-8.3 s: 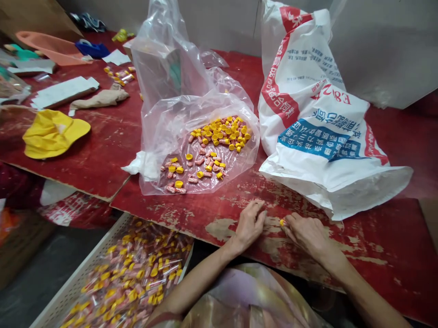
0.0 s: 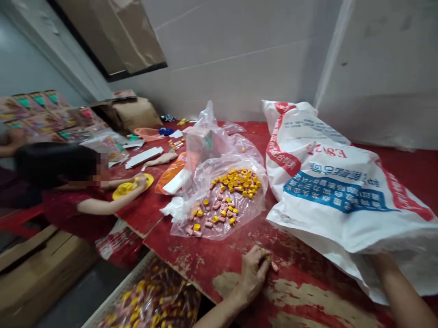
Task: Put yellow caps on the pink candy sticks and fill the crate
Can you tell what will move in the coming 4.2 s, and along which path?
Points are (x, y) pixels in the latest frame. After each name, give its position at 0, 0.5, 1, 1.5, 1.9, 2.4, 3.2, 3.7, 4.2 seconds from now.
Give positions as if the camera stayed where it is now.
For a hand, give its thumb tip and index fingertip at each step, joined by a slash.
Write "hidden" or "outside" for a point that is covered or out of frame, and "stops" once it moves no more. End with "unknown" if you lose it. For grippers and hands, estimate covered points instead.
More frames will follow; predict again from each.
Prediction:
pink candy stick with yellow cap: (273, 265) (272, 262) (269, 254) (280, 273) (278, 274) (283, 277) (300, 278) (266, 255) (263, 259)
clear plastic tube: hidden hidden hidden (300, 279) (287, 281) (289, 281) (303, 280) (273, 260) (269, 267)
left hand: (270, 257)/(276, 261) (266, 266)/(276, 264) (267, 258)/(268, 250) (278, 274)/(275, 266) (273, 272)/(275, 267) (275, 278)/(285, 274) (262, 265)/(269, 256) (257, 259)/(262, 253) (264, 266)/(264, 257)

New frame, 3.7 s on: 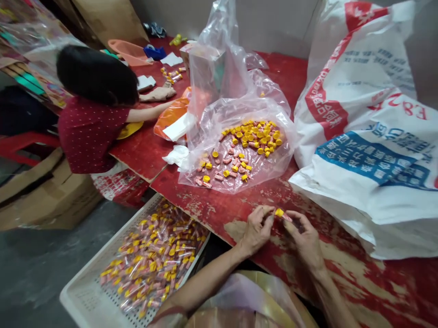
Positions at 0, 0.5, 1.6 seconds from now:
pink candy stick with yellow cap: (281, 214) (277, 217) (302, 233)
clear plastic tube: (288, 219) (283, 224) (306, 235)
left hand: (273, 217)/(278, 212) (280, 223)/(280, 215) (277, 224)/(281, 217)
right hand: (286, 221)/(287, 214) (278, 229)/(281, 219) (305, 235)/(310, 238)

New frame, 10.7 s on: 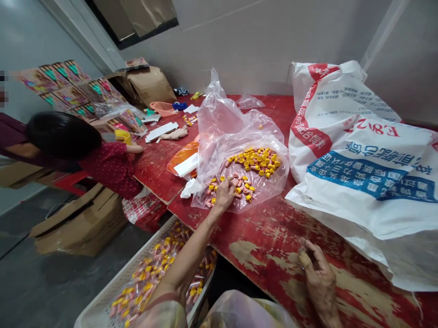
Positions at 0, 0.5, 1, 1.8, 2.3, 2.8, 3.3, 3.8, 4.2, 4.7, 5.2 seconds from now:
clear plastic tube: (306, 251) (302, 250) (302, 251) (297, 248) (297, 249) (299, 252) (300, 248) (303, 250) (294, 243) (299, 253) (331, 270)
pink candy stick with yellow cap: hidden hidden hidden hidden hidden hidden hidden (235, 170) (284, 230) (293, 246) (327, 267)
left hand: (233, 186)/(237, 180) (236, 184)/(236, 184) (201, 181)/(202, 176) (189, 186)/(190, 193) (186, 180)/(186, 176) (231, 167)/(236, 165) (231, 163)/(232, 160) (235, 170)/(235, 170) (281, 227)/(278, 229) (286, 248)/(295, 245) (276, 239)/(286, 236)
right hand: (302, 253)/(303, 242) (297, 253)/(297, 241) (297, 256)/(298, 243) (292, 255)/(295, 241) (294, 254)/(295, 242) (293, 253)/(294, 241) (294, 250)/(294, 237) (297, 250)/(297, 238) (294, 248)/(291, 234) (294, 251)/(291, 244) (328, 267)/(332, 273)

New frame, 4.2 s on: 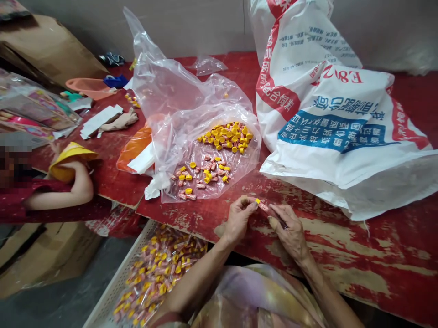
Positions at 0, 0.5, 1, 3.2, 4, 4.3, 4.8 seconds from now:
clear plastic tube: (272, 213) (277, 221) (305, 224) hidden hidden hidden hidden
pink candy stick with yellow cap: (261, 205) (271, 217) (302, 222) hidden hidden hidden hidden
clear plastic tube: hidden hidden hidden (316, 219) (291, 218) (284, 210) (281, 220)
pink candy stick with yellow cap: hidden hidden hidden hidden (210, 158) (244, 187) (273, 215)
left hand: (258, 203)/(256, 205) (266, 221)/(273, 215) (256, 215)/(264, 209) (195, 174)/(199, 172) (209, 153)/(208, 155) (239, 186)/(239, 186) (268, 215)/(274, 208)
right hand: (272, 218)/(269, 206) (273, 221)/(270, 215) (303, 222)/(306, 226) (309, 233)/(313, 216) (296, 227)/(295, 214) (290, 218)/(285, 209) (280, 225)/(279, 216)

